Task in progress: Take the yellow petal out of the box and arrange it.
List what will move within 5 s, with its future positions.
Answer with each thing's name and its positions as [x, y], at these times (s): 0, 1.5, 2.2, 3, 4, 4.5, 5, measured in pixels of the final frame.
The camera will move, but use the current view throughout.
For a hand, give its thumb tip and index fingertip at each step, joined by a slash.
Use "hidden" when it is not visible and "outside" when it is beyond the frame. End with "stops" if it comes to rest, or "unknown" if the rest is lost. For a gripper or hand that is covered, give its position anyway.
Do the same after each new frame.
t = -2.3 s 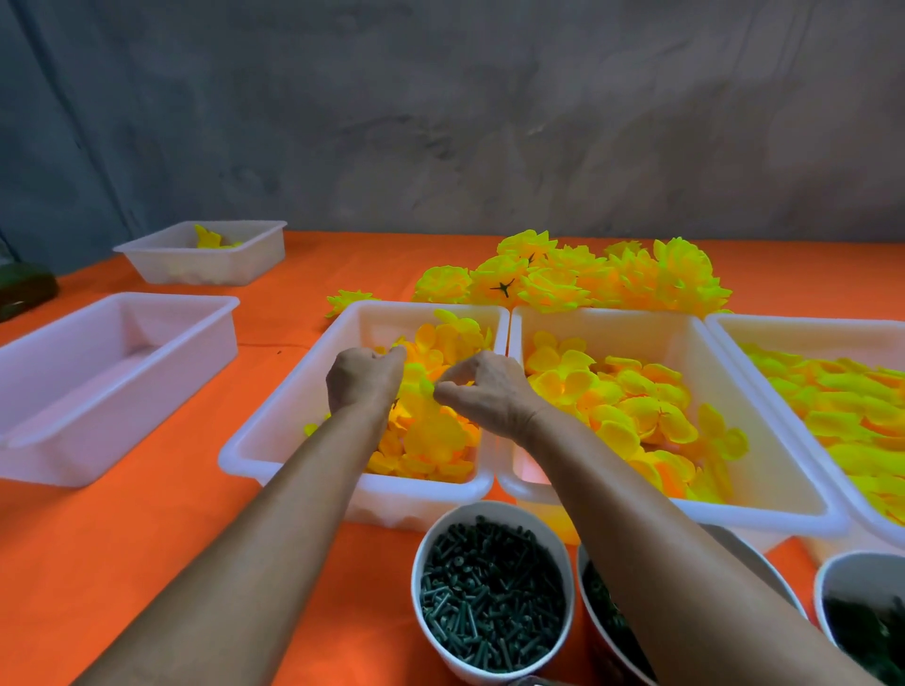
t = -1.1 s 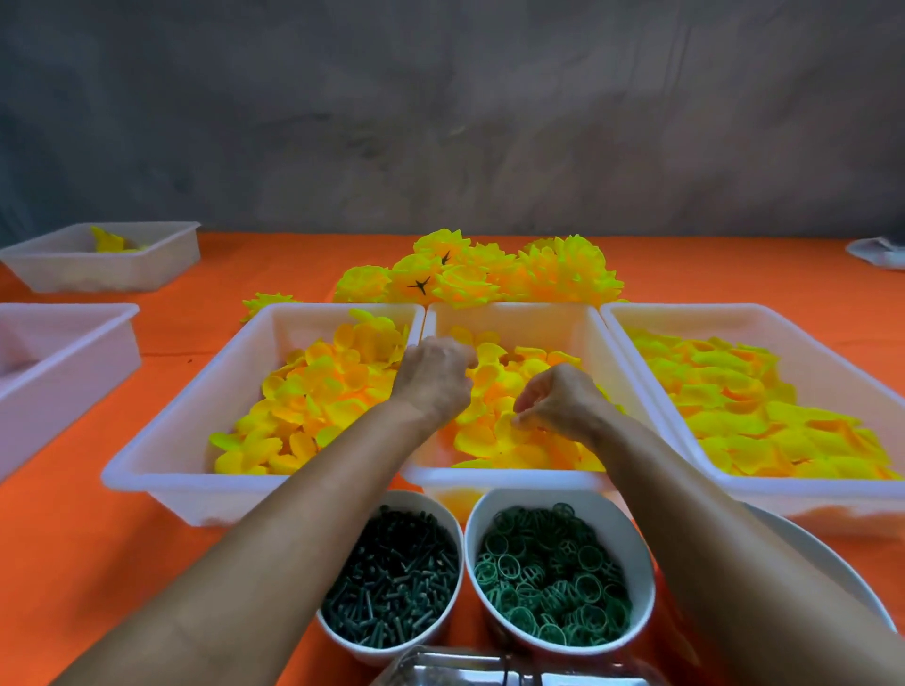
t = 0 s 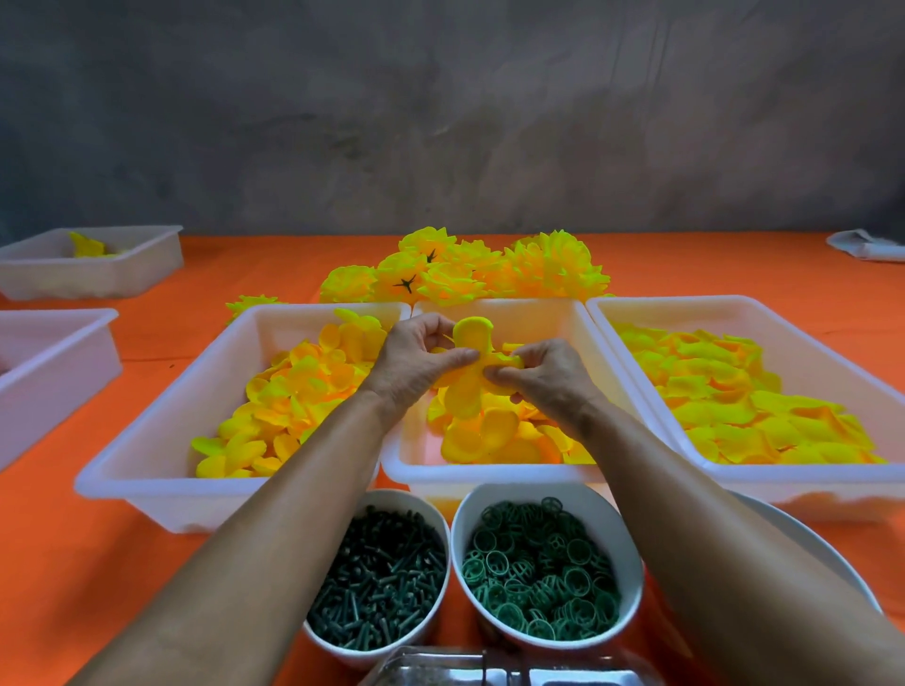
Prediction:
yellow round-lobed petal: [474, 364] [471, 344] [438, 326] [452, 320] [478, 354] [483, 360] [468, 358]
left hand: [480, 353]/[468, 337] [444, 332]/[450, 342] [428, 321]/[431, 333] [481, 341]/[471, 361] [493, 364]/[472, 358] [490, 370]/[491, 361] [469, 335]/[475, 342]
right hand: [482, 369]/[488, 376] [504, 340]/[499, 347] [510, 337]/[513, 355] [460, 374]/[474, 358] [477, 349]/[508, 366] [472, 344]/[495, 372] [482, 349]/[480, 359]

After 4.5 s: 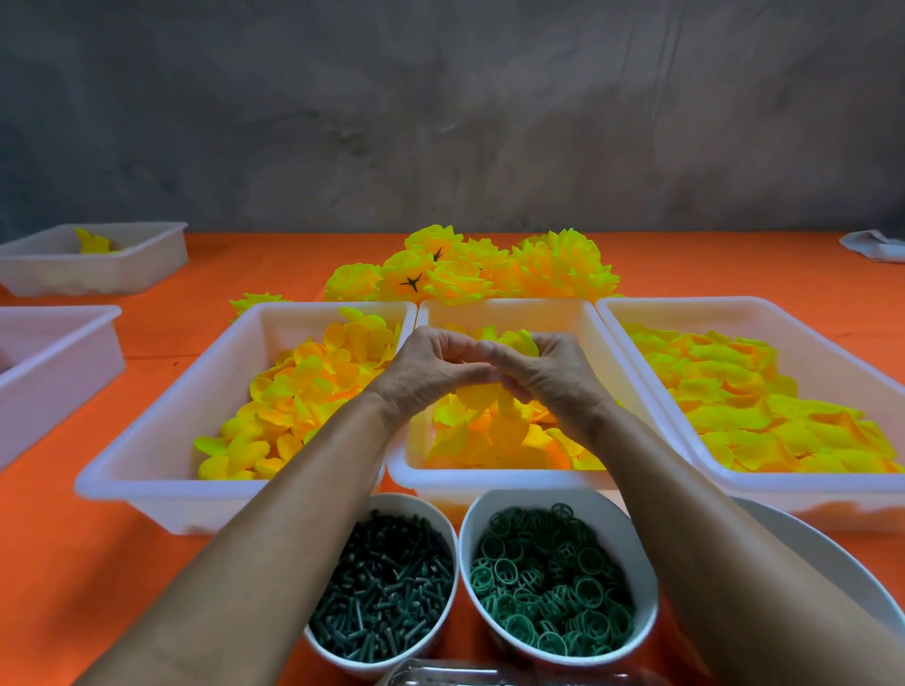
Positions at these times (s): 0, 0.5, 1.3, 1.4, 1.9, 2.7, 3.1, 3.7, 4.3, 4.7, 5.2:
yellow round-lobed petal: [492, 362] [477, 360] [451, 337] [460, 341] [479, 361] [477, 366] [479, 370] [504, 400] [459, 400] stops
left hand: [499, 371]/[499, 363] [477, 336]/[483, 342] [442, 309]/[451, 316] [449, 315]/[453, 315] [461, 338]/[463, 321] [464, 338]/[467, 331] [464, 338]/[465, 337] [488, 391]/[490, 373] [607, 370]/[607, 368] [643, 360]/[640, 360] [625, 352]/[626, 354]
right hand: [481, 345]/[504, 374] [490, 350]/[488, 361] [532, 333]/[528, 352] [533, 339]/[530, 359] [562, 365]/[574, 347] [492, 364]/[500, 346] [500, 356]/[509, 343] [521, 348]/[534, 339] [720, 359]/[719, 349] [693, 431]/[689, 400] [721, 368]/[728, 366]

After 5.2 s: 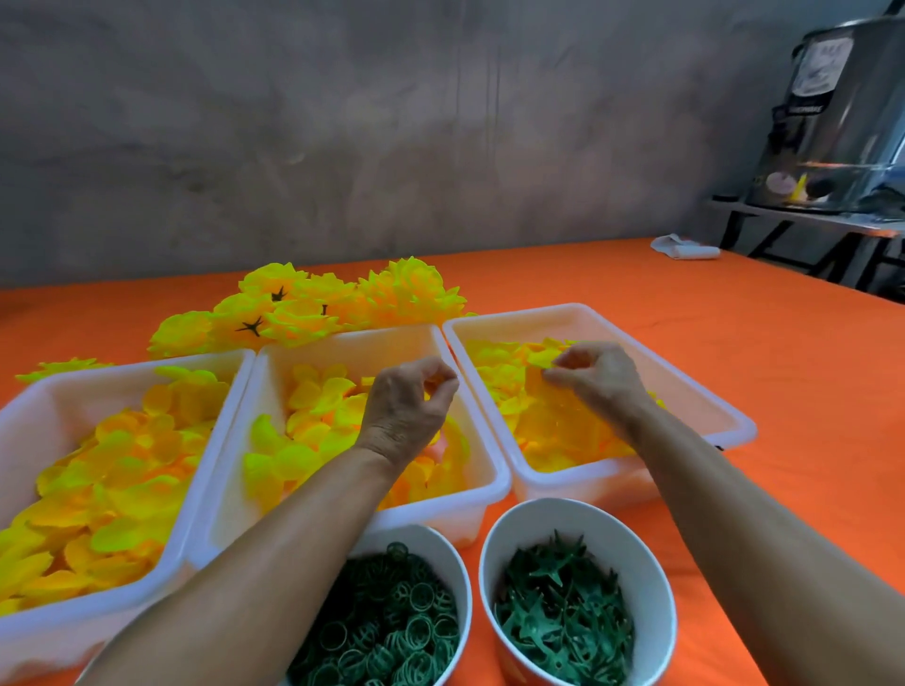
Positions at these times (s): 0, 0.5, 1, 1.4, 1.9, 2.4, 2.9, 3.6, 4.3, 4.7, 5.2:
yellow pointed-lobe petal: [557, 403] [468, 347] [459, 380] [471, 382] [465, 394] [463, 391] [448, 388] [441, 361] [428, 354] [425, 345] [443, 346]
yellow pointed-lobe petal: hidden hidden hidden hidden hidden hidden hidden hidden [501, 343] [535, 349] [527, 367]
left hand: [453, 374]/[454, 376] [458, 349]/[452, 350] [452, 365]/[452, 358] [456, 355]/[453, 350] [462, 363]/[458, 371] [463, 366]/[457, 370] [443, 346]/[447, 357] [413, 345]/[407, 358] [407, 346]/[406, 347] [393, 346]/[394, 341] [406, 347]/[411, 350]
right hand: [540, 375]/[545, 372] [482, 312]/[490, 314] [470, 358]/[464, 360] [466, 359]/[481, 366] [459, 370]/[462, 371] [465, 374]/[462, 362] [458, 373]/[456, 354] [491, 346]/[477, 348] [522, 351]/[511, 344] [561, 364]/[555, 360] [526, 378]/[547, 348]

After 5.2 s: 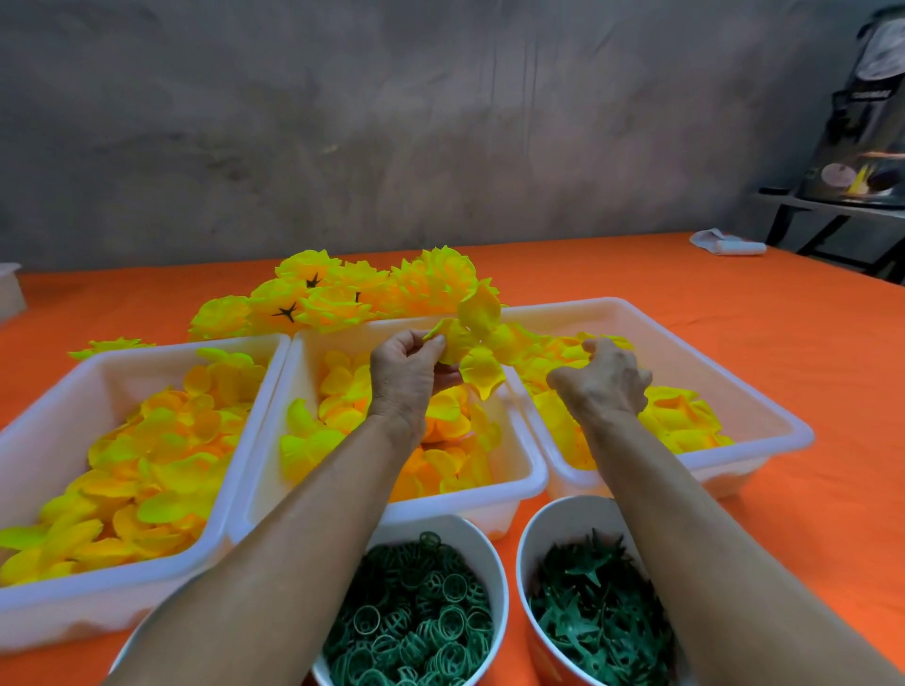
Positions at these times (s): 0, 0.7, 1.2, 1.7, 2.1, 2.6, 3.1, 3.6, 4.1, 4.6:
yellow pointed-lobe petal: [479, 337] [482, 337] [491, 353] [487, 350] [506, 346] [489, 342] [499, 349] [495, 356] [459, 343] [463, 342]
yellow pointed-lobe petal: hidden hidden hidden hidden hidden hidden hidden hidden [582, 341] [564, 379]
left hand: [441, 336]/[447, 339] [450, 335]/[454, 339] [461, 335]/[465, 340] [489, 353]/[477, 340] [514, 342]/[501, 351] [486, 357]/[488, 344] [460, 359]/[464, 346] [481, 360]/[464, 344] [447, 343]/[444, 349] [452, 339]/[462, 345]
right hand: [562, 372]/[584, 343] [523, 316]/[516, 349] [509, 353]/[528, 356] [520, 341]/[520, 346] [524, 334]/[520, 364] [518, 339]/[521, 356] [578, 343]/[566, 312] [531, 346]/[537, 330] [608, 334]/[615, 343] [553, 382]/[554, 389]

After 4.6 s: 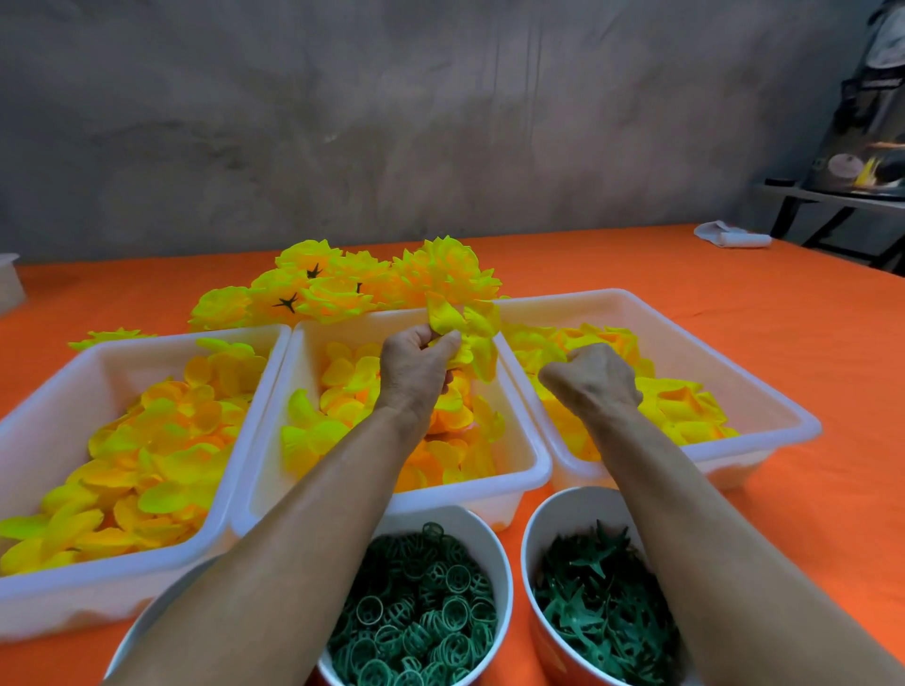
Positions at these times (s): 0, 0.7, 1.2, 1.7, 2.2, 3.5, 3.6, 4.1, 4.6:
yellow pointed-lobe petal: [467, 332] [501, 328] [493, 337] [490, 343] [480, 346] [496, 350] [498, 333] [477, 332] [545, 329]
yellow pointed-lobe petal: hidden hidden hidden hidden hidden [620, 318] [621, 317] [567, 329] [576, 394]
left hand: [456, 329]/[465, 336] [487, 336]/[490, 338] [487, 333]/[494, 342] [512, 360]/[495, 333] [505, 367]/[488, 340] [472, 360]/[474, 352] [471, 350]/[470, 343] [470, 349]/[476, 341] [537, 324]/[538, 325]
right hand: [557, 373]/[558, 381] [504, 354]/[513, 353] [504, 354]/[502, 343] [506, 333]/[510, 368] [499, 361]/[489, 322] [634, 320]/[620, 330] [633, 320]/[619, 335] [596, 326]/[587, 320] [605, 405]/[582, 391]

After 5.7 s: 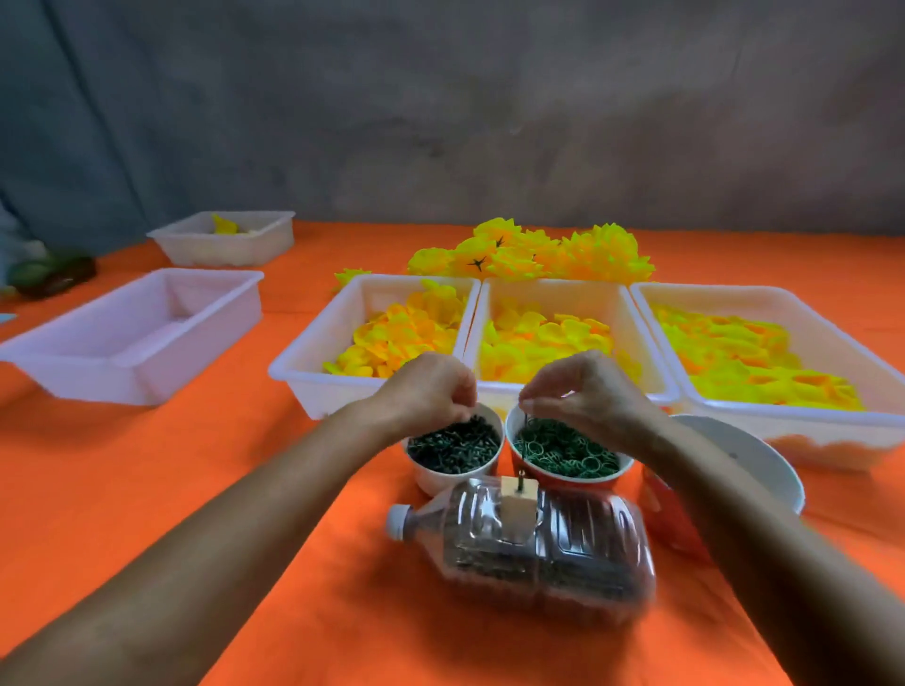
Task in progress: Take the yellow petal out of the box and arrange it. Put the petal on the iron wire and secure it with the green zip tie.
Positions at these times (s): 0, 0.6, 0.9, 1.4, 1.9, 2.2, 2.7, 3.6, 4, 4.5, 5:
small dark green plastic pin: hidden hidden [480, 421] [487, 390] [534, 361] [548, 390] [531, 414] [529, 401] [525, 406] [521, 430] [524, 467]
left hand: [466, 409]/[471, 401] [454, 439]/[460, 432] [455, 414]/[456, 416] [487, 395]/[488, 398] [509, 381]/[510, 390] [541, 428]/[533, 413] [537, 423]/[532, 411] [541, 426]/[538, 416] [548, 422]/[536, 415] [542, 435]/[525, 431] [531, 457]/[525, 455]
right hand: [521, 405]/[520, 407] [494, 421]/[483, 425] [488, 421]/[480, 425] [485, 387]/[486, 380] [533, 367]/[529, 356] [551, 397]/[550, 396] [539, 422]/[528, 418] [545, 404]/[537, 392] [538, 415]/[528, 398] [513, 434]/[522, 419] [516, 470]/[513, 458]

